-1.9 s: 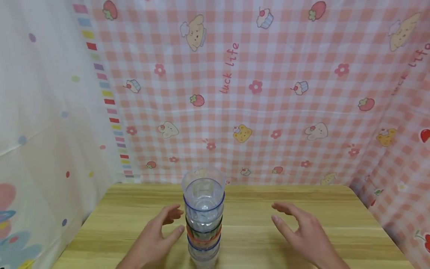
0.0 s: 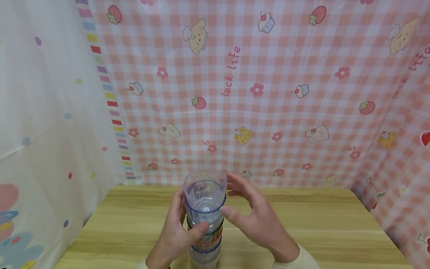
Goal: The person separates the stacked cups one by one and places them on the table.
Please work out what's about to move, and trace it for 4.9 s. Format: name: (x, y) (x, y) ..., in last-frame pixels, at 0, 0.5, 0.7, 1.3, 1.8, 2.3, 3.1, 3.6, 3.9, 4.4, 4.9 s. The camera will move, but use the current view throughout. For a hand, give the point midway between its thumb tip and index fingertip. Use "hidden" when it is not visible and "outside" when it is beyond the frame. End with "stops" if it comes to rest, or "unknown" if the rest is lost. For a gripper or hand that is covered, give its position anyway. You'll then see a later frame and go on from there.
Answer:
clear plastic cup: (205, 192) (205, 191) (205, 192) (205, 188) (211, 176) (226, 170) (258, 170) (271, 177) (278, 180) (283, 183) (289, 188)
right hand: (222, 187) (212, 187) (210, 186) (210, 182) (217, 170) (229, 163) (259, 163) (272, 170) (277, 172) (282, 177) (288, 181)

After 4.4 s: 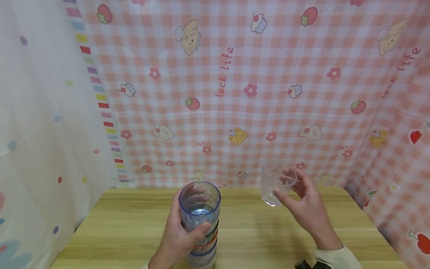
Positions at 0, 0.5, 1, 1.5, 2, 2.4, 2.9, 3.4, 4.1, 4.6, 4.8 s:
clear plastic cup: (277, 183) (285, 188) (291, 192) (296, 195) (299, 197) (302, 200) stops
right hand: (277, 177) (282, 181) (288, 185) (294, 188) (297, 190) (298, 194) (301, 194) (304, 195) (309, 194) (303, 188) (299, 187)

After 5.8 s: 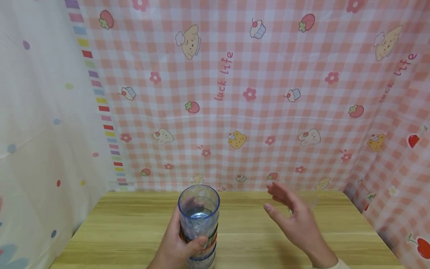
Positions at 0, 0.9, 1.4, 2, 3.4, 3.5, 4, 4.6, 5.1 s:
blue translucent plastic cup: (199, 211) (199, 211) (199, 211) (199, 211) (199, 210) (200, 207) (201, 201) (205, 192) (216, 191)
right hand: (264, 190) (241, 194) (228, 197) (214, 200) (204, 199) (205, 197) (207, 192) (211, 186) (221, 183)

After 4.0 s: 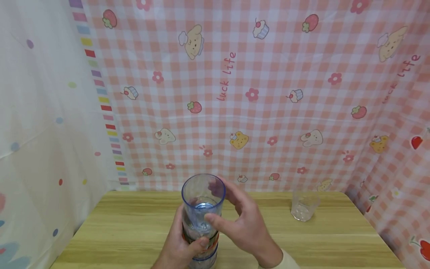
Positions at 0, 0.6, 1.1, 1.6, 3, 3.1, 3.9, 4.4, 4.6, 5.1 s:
blue translucent plastic cup: (204, 201) (208, 192) (219, 191) (230, 188) (259, 191) (261, 192) (265, 197) (265, 202) (266, 203) (268, 209)
right hand: (210, 192) (214, 186) (224, 184) (235, 182) (262, 185) (264, 185) (265, 191) (265, 196) (266, 197) (269, 201)

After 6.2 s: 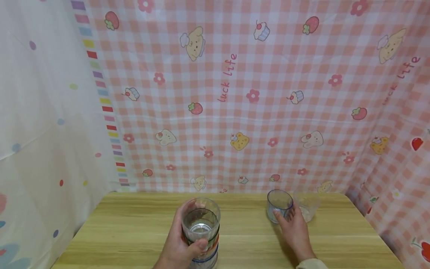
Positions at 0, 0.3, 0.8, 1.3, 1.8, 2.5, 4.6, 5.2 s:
right hand: (280, 201) (278, 202) (278, 205) (285, 209) (285, 209) (275, 209) (240, 208) (229, 209)

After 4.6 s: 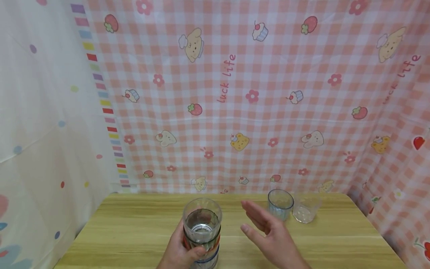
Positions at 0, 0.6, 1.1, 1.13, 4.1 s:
right hand: (240, 209) (229, 209) (221, 212) (221, 212) (211, 205)

